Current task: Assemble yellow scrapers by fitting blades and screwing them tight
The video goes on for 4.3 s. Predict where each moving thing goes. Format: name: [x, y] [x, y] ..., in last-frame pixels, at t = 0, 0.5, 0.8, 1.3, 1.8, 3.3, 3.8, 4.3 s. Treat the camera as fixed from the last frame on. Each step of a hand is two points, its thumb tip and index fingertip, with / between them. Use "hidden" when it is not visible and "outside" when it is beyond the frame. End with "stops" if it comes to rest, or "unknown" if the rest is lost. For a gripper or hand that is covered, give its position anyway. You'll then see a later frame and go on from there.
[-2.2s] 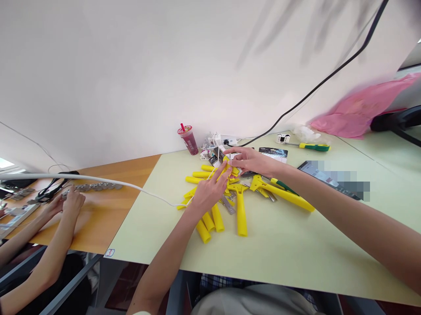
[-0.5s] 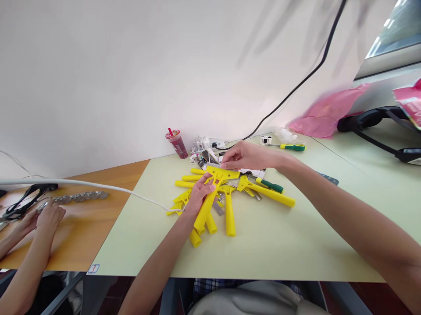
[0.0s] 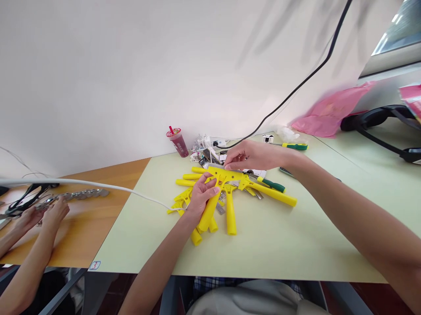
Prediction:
yellow scraper: [214, 194] [214, 194] [211, 192] [208, 188] [208, 177] [206, 182] [202, 187] [203, 194]
metal scraper blade: [217, 165] [216, 167] [214, 165] [207, 164] [202, 161] [203, 167] [200, 173] [205, 183]
left hand: [220, 188]/[212, 176] [220, 188]/[210, 177] [217, 184]/[208, 174] [216, 181]/[202, 175] [206, 173]/[197, 169] [207, 176]/[198, 170] [202, 188]/[193, 181] [205, 197]/[194, 191]
right hand: [225, 170]/[231, 173] [224, 171]/[231, 174] [220, 169]/[226, 172] [214, 171]/[218, 169] [256, 215]/[248, 206] unknown

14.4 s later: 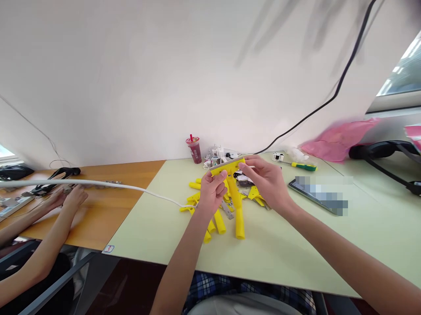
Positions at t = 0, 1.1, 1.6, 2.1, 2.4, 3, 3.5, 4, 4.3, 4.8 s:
yellow scraper: [232, 181] [231, 194] [232, 195] [232, 196] [232, 198] [232, 198] [233, 199] [235, 198] [230, 190] [223, 184]
metal scraper blade: [226, 163] [227, 175] [228, 176] [228, 177] [228, 177] [230, 177] [229, 177] [230, 176] [219, 177] [219, 173]
left hand: [228, 170]/[222, 173] [233, 180]/[221, 183] [234, 182]/[224, 183] [236, 182]/[224, 185] [237, 184]/[225, 185] [236, 183]/[224, 187] [236, 183]/[225, 186] [233, 180]/[222, 188] [225, 176]/[216, 187] [221, 177]/[214, 186]
right hand: [237, 165]/[237, 170] [236, 177]/[238, 180] [238, 178]/[238, 174] [238, 177]/[240, 178] [239, 178]/[241, 180] [239, 179]/[242, 181] [240, 179]/[241, 182] [238, 178]/[242, 176] [226, 199]/[225, 198] [220, 199]/[217, 202]

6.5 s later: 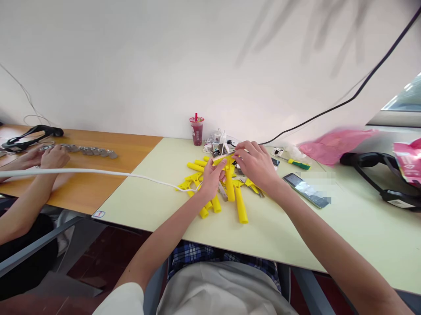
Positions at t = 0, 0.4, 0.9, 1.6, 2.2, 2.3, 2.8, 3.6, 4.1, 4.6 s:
yellow scraper: [228, 173] [231, 181] [229, 184] [230, 184] [229, 184] [228, 183] [226, 181] [226, 186] stops
metal scraper blade: [226, 157] [223, 161] [226, 165] [229, 163] [232, 163] [232, 163] hidden hidden hidden hidden
green and yellow screwdriver: [274, 188] [274, 188] [274, 188] [274, 188] [274, 188] [274, 188] [275, 187] [253, 143] [249, 146] [249, 146]
left hand: [232, 159]/[219, 164] [230, 160]/[219, 167] [234, 166]/[225, 169] [236, 165]/[229, 166] [237, 164]/[230, 166] [234, 163]/[229, 166] [230, 164]/[226, 166] [233, 168]/[230, 169] stops
right hand: [235, 155]/[233, 158] [231, 159]/[231, 161] [234, 168]/[237, 169] [235, 168]/[240, 169] [236, 169]/[239, 163] [242, 161]/[245, 161] [263, 176]/[273, 182] [246, 145]/[247, 139] [242, 149]/[242, 144] [242, 149]/[242, 144]

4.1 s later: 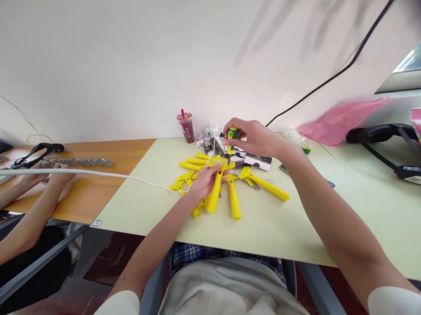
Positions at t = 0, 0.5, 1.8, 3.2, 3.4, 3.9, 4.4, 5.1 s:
green and yellow screwdriver: [232, 138] [231, 139] [222, 146] [228, 146] [228, 147] [232, 148] [228, 148] [227, 141]
right hand: [223, 143]/[224, 137] [223, 144]/[224, 137] [219, 155]/[214, 146] [221, 154]/[221, 147] [222, 153]/[220, 146] [222, 154]/[224, 151] [223, 156]/[223, 149] [221, 153]/[224, 142]

